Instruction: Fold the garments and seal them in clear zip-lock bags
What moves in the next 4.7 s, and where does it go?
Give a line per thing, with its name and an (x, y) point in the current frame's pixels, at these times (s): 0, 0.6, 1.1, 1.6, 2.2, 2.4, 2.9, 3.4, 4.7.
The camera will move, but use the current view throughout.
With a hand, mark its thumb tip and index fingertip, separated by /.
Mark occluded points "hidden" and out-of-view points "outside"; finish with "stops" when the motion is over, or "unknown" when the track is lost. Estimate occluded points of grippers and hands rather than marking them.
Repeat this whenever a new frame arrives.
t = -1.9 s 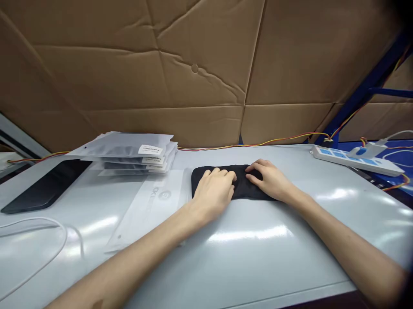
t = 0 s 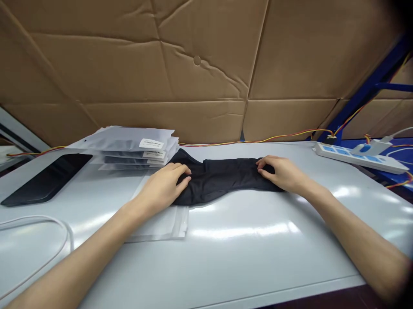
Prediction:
black fabric garment: (219, 178) (219, 178) (221, 180) (226, 189) (226, 191) (225, 195) (225, 198) (226, 199) (224, 192)
left hand: (189, 177)/(190, 178) (186, 175)/(186, 177) (182, 183)/(177, 192) (192, 177)/(184, 184) (203, 196)/(199, 180) (202, 199)/(194, 187) (198, 186)/(202, 174) (200, 183)/(201, 182) (202, 180)/(203, 168)
right hand: (262, 170)/(260, 173) (263, 171)/(261, 174) (276, 174)/(282, 179) (260, 176)/(261, 175) (256, 178)/(254, 172) (256, 178)/(254, 173) (262, 181)/(257, 176) (266, 175)/(259, 177) (252, 170)/(247, 164)

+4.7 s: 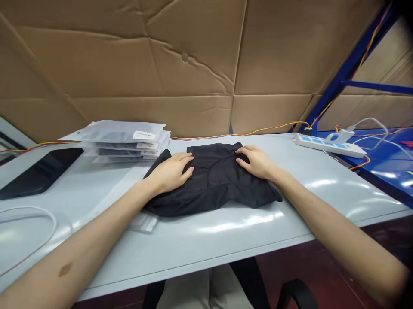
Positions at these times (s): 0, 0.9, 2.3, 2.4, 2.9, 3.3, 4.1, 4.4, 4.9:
black fabric garment: (213, 179) (213, 180) (214, 187) (213, 189) (213, 190) (212, 183) (212, 185) (214, 180) (213, 180)
left hand: (192, 168)/(194, 159) (191, 168)/(192, 158) (193, 168)/(192, 162) (193, 167)/(192, 165) (187, 155)/(188, 155) (187, 149)/(188, 148) (189, 178)/(192, 175) (189, 179)/(193, 169) (189, 177)/(191, 162)
right hand: (238, 159)/(234, 154) (235, 159)/(235, 153) (237, 156)/(239, 160) (237, 154)/(240, 161) (243, 150)/(240, 146) (246, 144)/(247, 143) (240, 162)/(244, 167) (245, 160)/(244, 163) (247, 163)/(243, 161)

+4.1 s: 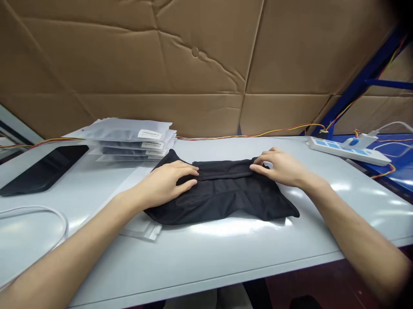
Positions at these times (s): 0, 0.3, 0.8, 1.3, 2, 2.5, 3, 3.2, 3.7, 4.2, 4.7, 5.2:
black fabric garment: (221, 190) (222, 185) (221, 184) (221, 183) (218, 184) (217, 179) stops
left hand: (197, 182)/(199, 177) (196, 182)/(201, 172) (196, 180)/(198, 164) (193, 176)/(195, 165) (163, 204)/(164, 204) (172, 177)/(170, 181) (178, 184)/(173, 180) (179, 186)/(173, 180) (178, 186)/(171, 178) (174, 165)/(169, 164) (163, 176)/(177, 166) (175, 173)/(177, 171)
right hand: (251, 166)/(255, 171) (256, 163)/(254, 167) (258, 167)/(253, 165) (260, 164)/(255, 163) (289, 197)/(286, 196) (271, 168)/(269, 170) (254, 168)/(251, 169) (255, 170)/(253, 171) (259, 169)/(258, 171) stops

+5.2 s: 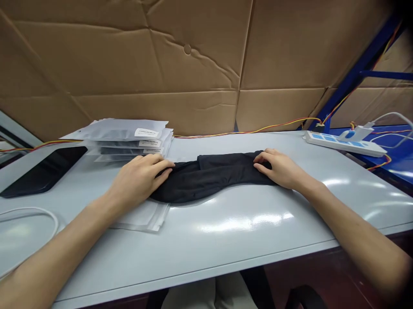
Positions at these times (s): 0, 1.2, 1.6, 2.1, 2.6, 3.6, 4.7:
black fabric garment: (213, 174) (212, 175) (212, 176) (227, 172) (239, 171) (240, 170) (219, 177)
left hand: (171, 171)/(175, 169) (160, 165)/(155, 168) (156, 166)/(152, 169) (193, 143)/(192, 142) (226, 154)/(224, 153) (201, 182)/(200, 163) (200, 171)/(195, 180)
right hand: (256, 165)/(256, 166) (261, 154)/(261, 151) (258, 156)/(260, 153) (260, 152)/(262, 149) (262, 150)/(260, 147) (267, 147)/(262, 143) (218, 162)/(213, 166)

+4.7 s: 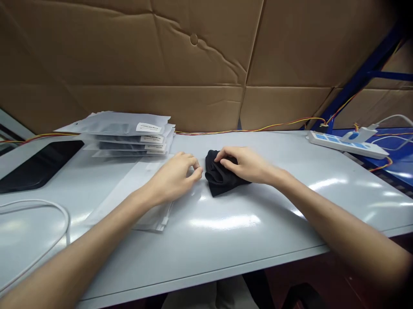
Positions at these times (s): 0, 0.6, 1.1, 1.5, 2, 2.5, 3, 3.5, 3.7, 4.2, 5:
black fabric garment: (225, 175) (234, 184) (234, 185) (250, 182) (248, 185) (218, 194) (215, 191) (217, 174) (218, 169) (220, 164) (217, 164)
frosted Rockbros zip-lock bag: (129, 187) (129, 187) (129, 187) (162, 175) (185, 163) (189, 161) (192, 153) (204, 150) (205, 146) (210, 146) (214, 146)
left hand: (206, 169)/(199, 178) (209, 170)/(216, 165) (199, 165)/(190, 166) (192, 187)/(197, 177) (197, 177)/(205, 171) (212, 169)/(210, 172) (209, 162)/(208, 165) (192, 166)/(193, 167) (195, 162)/(197, 163) (201, 160)/(202, 163) (206, 176)/(197, 159)
right hand: (224, 160)/(217, 164) (230, 161)/(224, 158) (234, 169)/(232, 167) (248, 167)/(247, 165) (244, 167)/(236, 164) (219, 175)/(209, 176) (216, 182)/(217, 189) (218, 177)/(208, 171) (216, 173)/(209, 164) (215, 172)/(206, 157) (231, 175)/(231, 152)

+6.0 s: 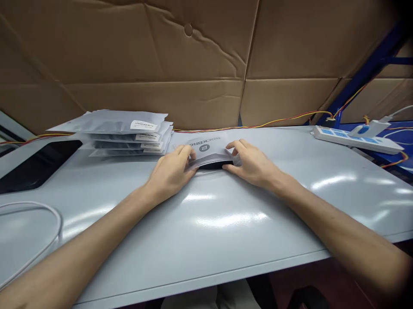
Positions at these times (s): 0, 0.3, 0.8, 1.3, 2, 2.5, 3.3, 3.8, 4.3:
black fabric garment: (210, 156) (211, 154) (219, 150) (219, 150) (211, 148) (213, 155) (218, 200) (217, 199) (206, 193)
frosted Rockbros zip-lock bag: (208, 149) (209, 149) (216, 148) (218, 149) (209, 146) (211, 153) (217, 205) (215, 204) (206, 197)
left hand: (195, 166)/(193, 161) (198, 168)/(200, 162) (191, 168)/(193, 165) (209, 172)/(205, 177) (202, 162)/(198, 171) (205, 177)/(203, 187) (222, 190)/(222, 174) (227, 202)/(229, 173) (189, 160)/(189, 162)
right hand: (226, 165)/(227, 152) (233, 158)/(232, 148) (236, 157)/(236, 144) (214, 173)/(219, 173) (237, 146)/(237, 152) (247, 141)/(246, 142) (241, 153)/(240, 148) (237, 159)/(236, 151) (240, 160)/(238, 152)

